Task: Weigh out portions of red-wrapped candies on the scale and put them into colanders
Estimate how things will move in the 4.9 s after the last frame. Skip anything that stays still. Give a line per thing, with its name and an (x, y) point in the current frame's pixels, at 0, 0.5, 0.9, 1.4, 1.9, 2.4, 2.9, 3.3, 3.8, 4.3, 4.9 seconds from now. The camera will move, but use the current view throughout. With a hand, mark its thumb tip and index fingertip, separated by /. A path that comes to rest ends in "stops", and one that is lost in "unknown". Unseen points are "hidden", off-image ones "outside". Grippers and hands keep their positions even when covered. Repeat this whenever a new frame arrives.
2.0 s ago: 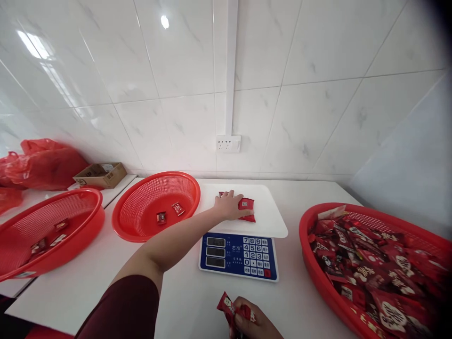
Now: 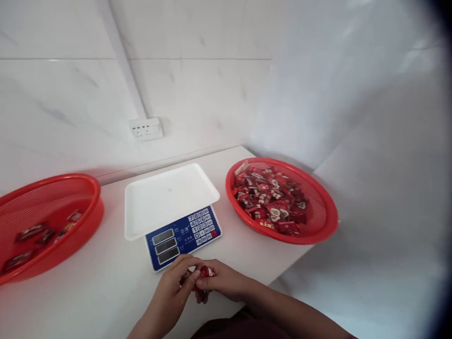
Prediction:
left hand: (200, 271)/(207, 261) (219, 273)/(223, 265) (219, 280)/(223, 268) (219, 283)/(223, 271) (222, 284)/(224, 271) (222, 283)/(224, 270) (219, 280)/(223, 269) (219, 279)/(224, 270) (219, 279)/(223, 269) (220, 281)/(224, 270) (223, 285)/(224, 271)
right hand: (196, 283)/(195, 286) (271, 221)/(260, 206) (240, 205)/(239, 185) (246, 208)/(238, 185) (244, 189)/(242, 180) (273, 187)/(263, 171) (261, 190)/(262, 174) (276, 179)/(272, 175) unknown

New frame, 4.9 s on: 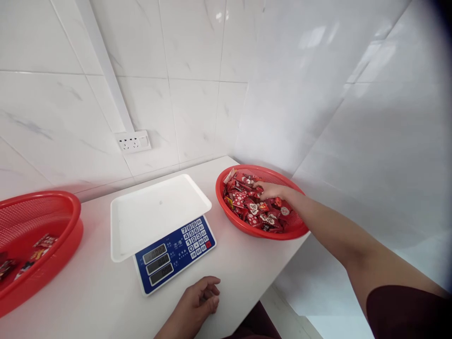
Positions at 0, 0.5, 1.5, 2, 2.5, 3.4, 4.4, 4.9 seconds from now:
bright red candy with gold lettering: hidden hidden (260, 185) (248, 187) (201, 183) (170, 207) stops
dark red candy with white lettering: hidden hidden hidden hidden hidden (267, 194) (190, 195) (136, 221)
slim maroon candy: hidden hidden hidden hidden hidden hidden (205, 188) (182, 188)
right hand: (256, 197)/(251, 188) (260, 179)/(257, 171) (254, 195)/(250, 190) (240, 193)/(243, 194) (228, 162)/(222, 159) (274, 202)/(264, 190) (193, 182)/(191, 176) (170, 199)/(171, 183)

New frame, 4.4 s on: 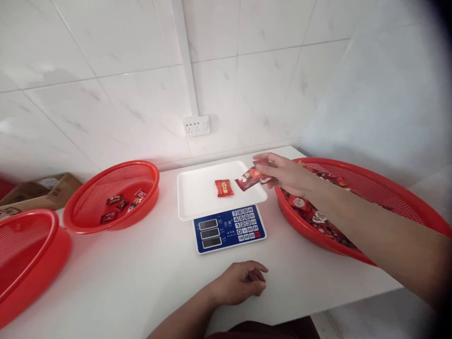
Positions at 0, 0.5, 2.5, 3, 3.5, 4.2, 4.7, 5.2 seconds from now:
bright red candy with gold lettering: (224, 187) (224, 187) (224, 187) (224, 187) (220, 191) (212, 191) stops
dark red candy with white lettering: (246, 180) (198, 192) stops
slim maroon candy: (264, 175) (237, 172) (230, 182) stops
small orange-red candy: hidden (235, 185) (207, 204) stops
maroon candy with round white logo: hidden hidden hidden hidden hidden (373, 209) (324, 185) (225, 210)
left hand: (270, 288)/(270, 274) (266, 290)/(271, 276) (239, 239)/(243, 232) (218, 192)/(209, 181) (230, 195)/(224, 178) (220, 242)/(218, 227) (239, 238)/(242, 225) (234, 221)/(235, 214)
right hand: (255, 166)/(253, 160) (227, 179)/(228, 164) unknown

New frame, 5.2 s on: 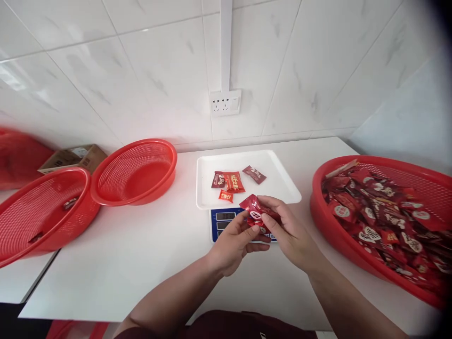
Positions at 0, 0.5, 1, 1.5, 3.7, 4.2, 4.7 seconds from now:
maroon candy with round white logo: (254, 210) (255, 181) (257, 187) stops
small red candy: (253, 224) (244, 195) (239, 249) (247, 270) (216, 192) stops
left hand: (262, 224)/(262, 214) (242, 194)/(239, 192) (241, 254)/(235, 246) (254, 271)/(248, 266) (247, 282)/(252, 276) (242, 274)/(248, 268) (241, 270)/(246, 265)
right hand: (264, 212)/(256, 198) (265, 182)/(262, 168) (254, 246)/(245, 231) (254, 265)/(254, 276) unknown

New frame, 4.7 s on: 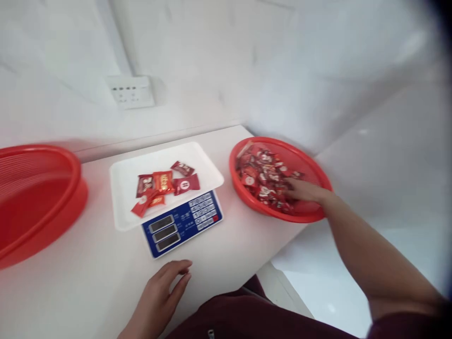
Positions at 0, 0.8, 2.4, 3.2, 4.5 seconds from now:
red candy with white heart label: hidden hidden hidden (284, 177) (190, 283)
handful of red and gold candies: hidden hidden hidden (300, 166) (189, 199)
left hand: (188, 274)/(193, 264) (192, 270)/(194, 260) (193, 270)/(194, 259) (199, 276)/(202, 264) (188, 279)/(191, 261)

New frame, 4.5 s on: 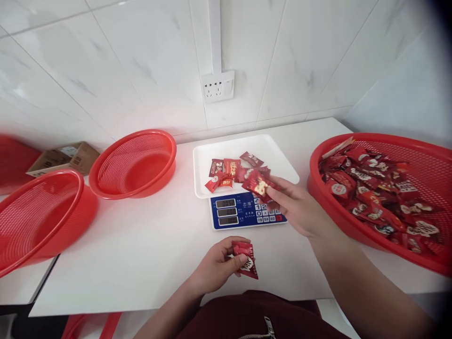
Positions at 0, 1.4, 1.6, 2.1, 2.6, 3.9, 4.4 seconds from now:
small red colander: (133, 164) (133, 164) (133, 164) (133, 164) (131, 165) (145, 178) (145, 178)
dark red candy with white lettering: (217, 168) (217, 168) (217, 168) (217, 168) (217, 168) (203, 165) (149, 171)
small red candy: (213, 183) (213, 183) (213, 183) (213, 183) (213, 183) (194, 156) (183, 180)
red candy with white heart label: (246, 260) (243, 179) stops
handful of red and gold candies: (260, 186) (257, 253) (258, 252) hidden hidden hidden hidden
left hand: (249, 254)/(249, 243) (256, 259)/(256, 249) (254, 258)/(256, 239) (243, 237)/(246, 226) (158, 190)/(152, 181) (201, 164)/(198, 159) (236, 189)/(247, 176)
right hand: (265, 188)/(257, 179) (263, 259)/(257, 250) (259, 261)/(249, 244) unknown

